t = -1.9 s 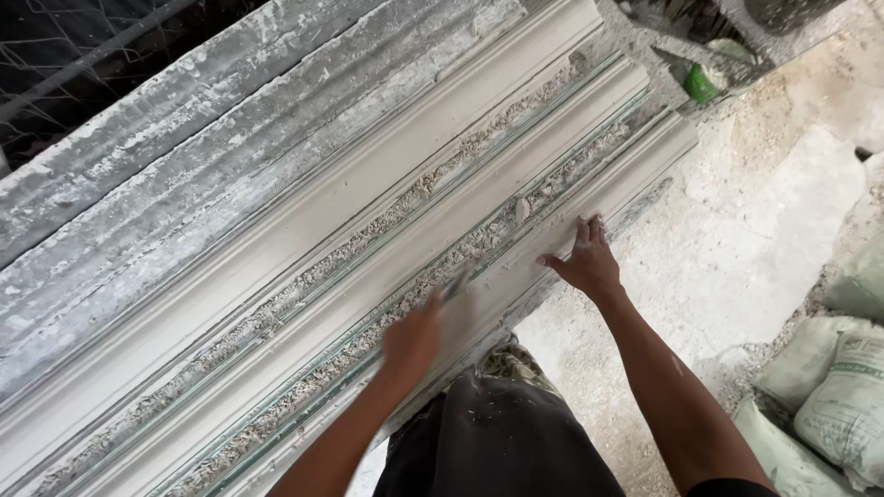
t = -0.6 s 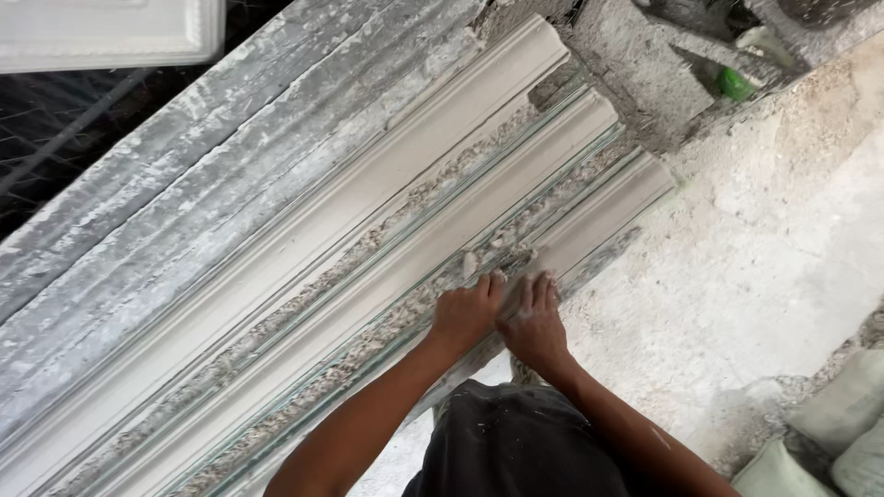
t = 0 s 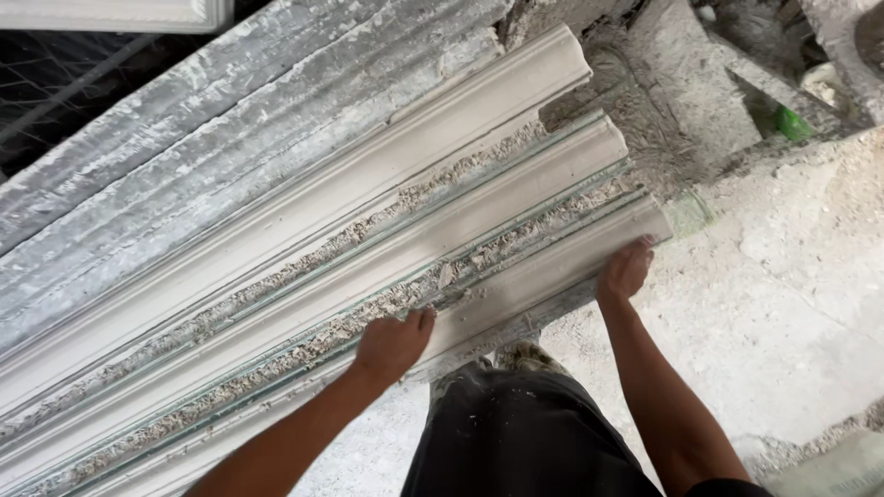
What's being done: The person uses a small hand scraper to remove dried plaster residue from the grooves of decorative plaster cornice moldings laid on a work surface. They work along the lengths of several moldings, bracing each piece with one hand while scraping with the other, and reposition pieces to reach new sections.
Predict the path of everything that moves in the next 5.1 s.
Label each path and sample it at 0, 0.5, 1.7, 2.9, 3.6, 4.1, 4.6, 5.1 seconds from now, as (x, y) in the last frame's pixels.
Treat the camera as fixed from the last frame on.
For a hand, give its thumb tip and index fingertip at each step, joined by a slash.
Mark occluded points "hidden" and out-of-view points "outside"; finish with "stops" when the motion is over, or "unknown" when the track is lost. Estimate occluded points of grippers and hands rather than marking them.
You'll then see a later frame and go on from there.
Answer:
small metal hand scraper: (442, 302) (417, 308) (454, 281) (497, 275) (509, 267) (573, 236) (566, 256) (631, 227)
left hand: (413, 329)/(416, 310) (403, 327)/(403, 308) (439, 304)/(443, 287) (488, 294)/(495, 273) (487, 288)/(494, 271) (557, 251)/(564, 230) (533, 281)/(544, 263) (605, 249)/(601, 247)
right hand: (650, 226)/(648, 235) (660, 229)/(648, 245) (673, 232)/(659, 247) (668, 243)/(661, 257) (664, 243)/(656, 254) (664, 242)/(658, 256) (655, 248)/(645, 262) (656, 245)/(642, 260)

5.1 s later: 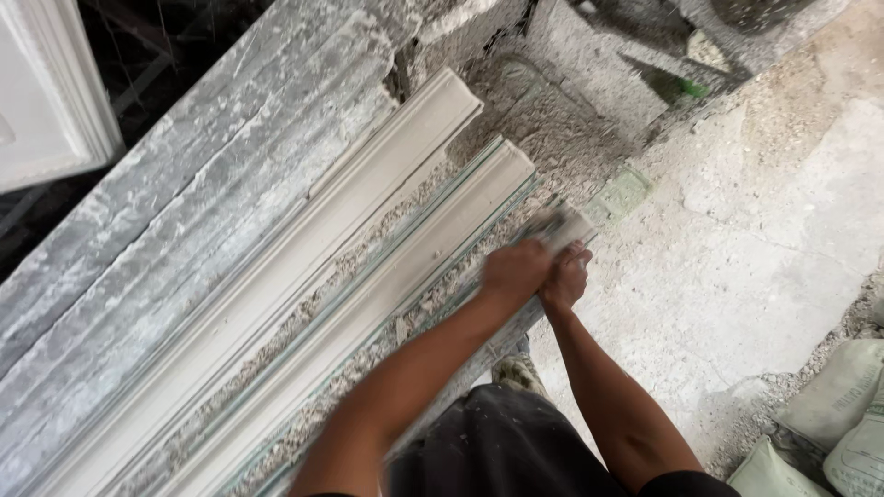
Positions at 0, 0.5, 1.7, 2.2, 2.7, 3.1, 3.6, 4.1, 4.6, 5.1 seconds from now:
small metal hand scraper: (548, 228) (457, 294) outside outside outside outside outside outside outside outside
left hand: (532, 255)/(528, 254) (451, 318)/(441, 292) outside outside outside outside outside outside outside outside
right hand: (580, 236)/(575, 250) (577, 243)/(573, 253) (397, 340)/(396, 332) outside outside outside outside outside outside outside

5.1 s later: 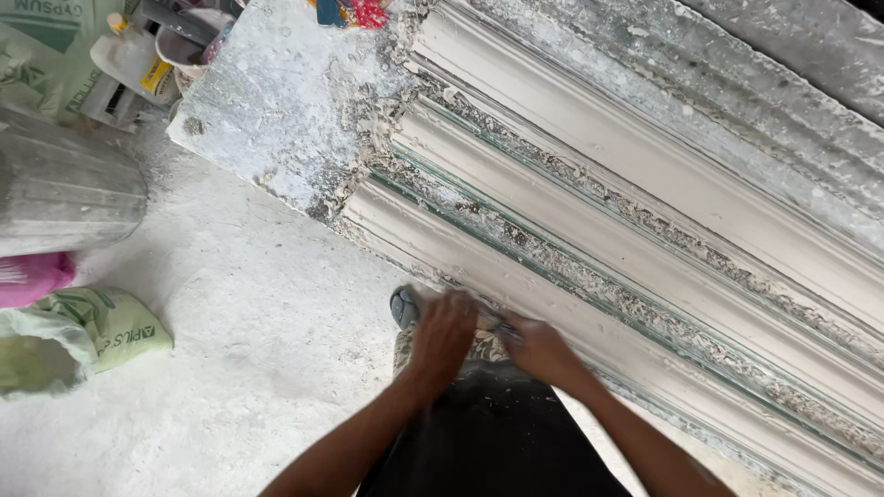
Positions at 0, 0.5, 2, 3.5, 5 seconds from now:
small metal hand scraper: (495, 320) (514, 308) (423, 254) (440, 269) (565, 348)
left hand: (455, 322)/(464, 304) (440, 326)/(436, 298) (431, 281)/(404, 248) (411, 267)/(434, 262) (534, 341)/(556, 334)
right hand: (501, 338)/(499, 316) (519, 323)/(515, 314) (431, 272)/(430, 280) (591, 368)/(644, 392) (582, 364)/(634, 397)

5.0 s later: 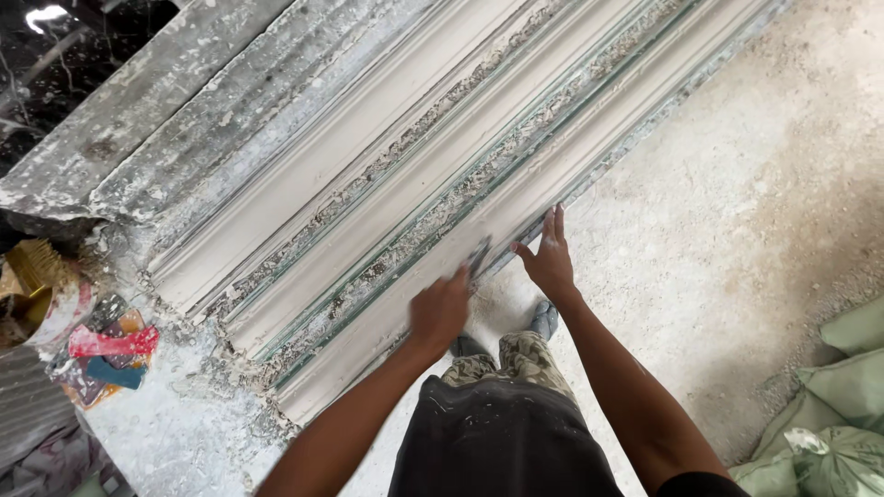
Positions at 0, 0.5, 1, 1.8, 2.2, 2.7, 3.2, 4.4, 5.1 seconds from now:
small metal hand scraper: (475, 261) (494, 241) (469, 267) (472, 283) (417, 335) (535, 226) (541, 215) (538, 195) (577, 164)
left hand: (458, 288)/(461, 263) (482, 268)/(481, 246) (460, 286)/(460, 266) (459, 317)/(470, 290) (381, 373)/(395, 347) (514, 249)/(515, 236) (526, 246)/(532, 227) (524, 213)/(519, 193) (555, 184)/(560, 165)
right hand: (507, 242)/(554, 203) (510, 244)/(555, 203) (511, 243)/(555, 201) (512, 241)/(554, 197) (529, 249)/(556, 208) (543, 243)/(558, 209) (569, 236)/(561, 208) (612, 156)/(649, 114) (620, 152)/(660, 108)

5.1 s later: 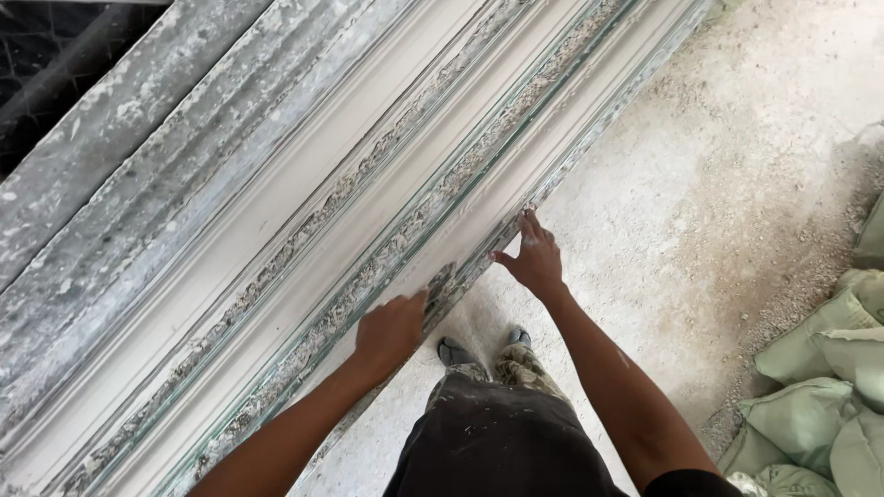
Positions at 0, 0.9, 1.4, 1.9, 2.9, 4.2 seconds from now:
small metal hand scraper: (437, 287) (474, 238) (491, 216) (555, 143) (467, 278) (602, 104)
left hand: (414, 313)/(422, 288) (463, 253)/(462, 242) (473, 233)/(472, 222) (539, 160)/(541, 149) (438, 325)/(453, 287) (589, 124)/(593, 105)
right hand: (490, 257)/(522, 211) (589, 199)/(588, 197) (586, 137)/(606, 100) (587, 137)/(610, 96) (596, 135)/(617, 97) (679, 41)/(690, 16)

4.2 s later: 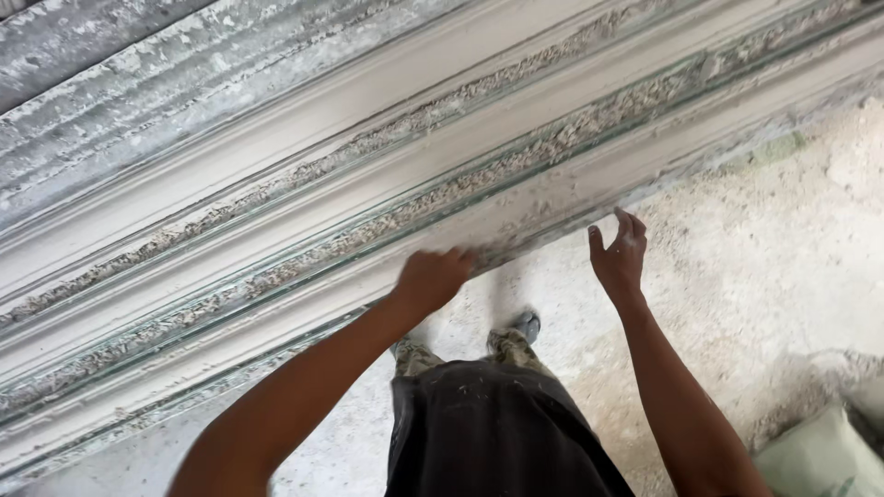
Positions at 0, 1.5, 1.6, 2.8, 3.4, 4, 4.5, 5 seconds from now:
small metal hand scraper: (482, 255) (503, 251) (457, 267) (621, 191) (605, 192) (549, 238) (583, 223) (652, 192)
left hand: (459, 270)/(475, 252) (478, 266)/(487, 246) (430, 289)/(437, 263) (588, 214)/(594, 194) (578, 214)/(585, 198) (509, 267)/(529, 240) (548, 251)/(565, 230) (613, 222)/(614, 206)
right hand: (590, 227)/(616, 205) (574, 220)/(627, 185) (574, 221)/(626, 188) (587, 227)/(613, 201) (706, 171)/(715, 156) (661, 186)/(706, 148) (626, 204)/(689, 158) (641, 196)/(697, 142)

